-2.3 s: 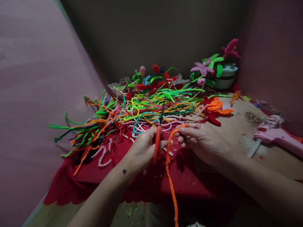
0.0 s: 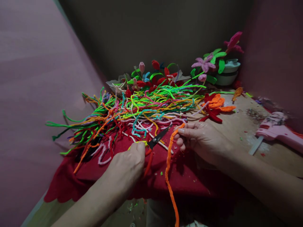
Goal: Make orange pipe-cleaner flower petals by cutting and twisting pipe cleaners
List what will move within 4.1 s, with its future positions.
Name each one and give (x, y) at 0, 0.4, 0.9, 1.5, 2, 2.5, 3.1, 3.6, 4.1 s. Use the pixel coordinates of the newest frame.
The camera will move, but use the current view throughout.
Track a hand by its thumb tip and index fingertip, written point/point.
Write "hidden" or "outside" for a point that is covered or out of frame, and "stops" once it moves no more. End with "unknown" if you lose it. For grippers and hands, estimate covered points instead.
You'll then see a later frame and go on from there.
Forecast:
scissors with red and yellow handles: (150, 146) (132, 135) (110, 143) stops
orange pipe cleaner: (167, 173) (171, 169) (171, 167) (157, 130) (157, 129) (152, 114) (159, 120) (161, 116) (156, 119)
left hand: (132, 157)/(139, 158) (130, 139)/(126, 142) (173, 158)/(186, 149) (126, 115)/(134, 111) (119, 115)/(127, 111) (99, 110)/(104, 104) (132, 99)/(139, 101) (157, 88)/(161, 101) (149, 82)/(155, 97)
right hand: (176, 131)/(178, 136) (184, 124)/(184, 126) (186, 121)/(188, 117) (200, 111)/(197, 116) (205, 106)/(205, 109) (185, 123)/(179, 123) (162, 120)/(161, 119) (164, 120)/(166, 127) (167, 122)/(162, 119)

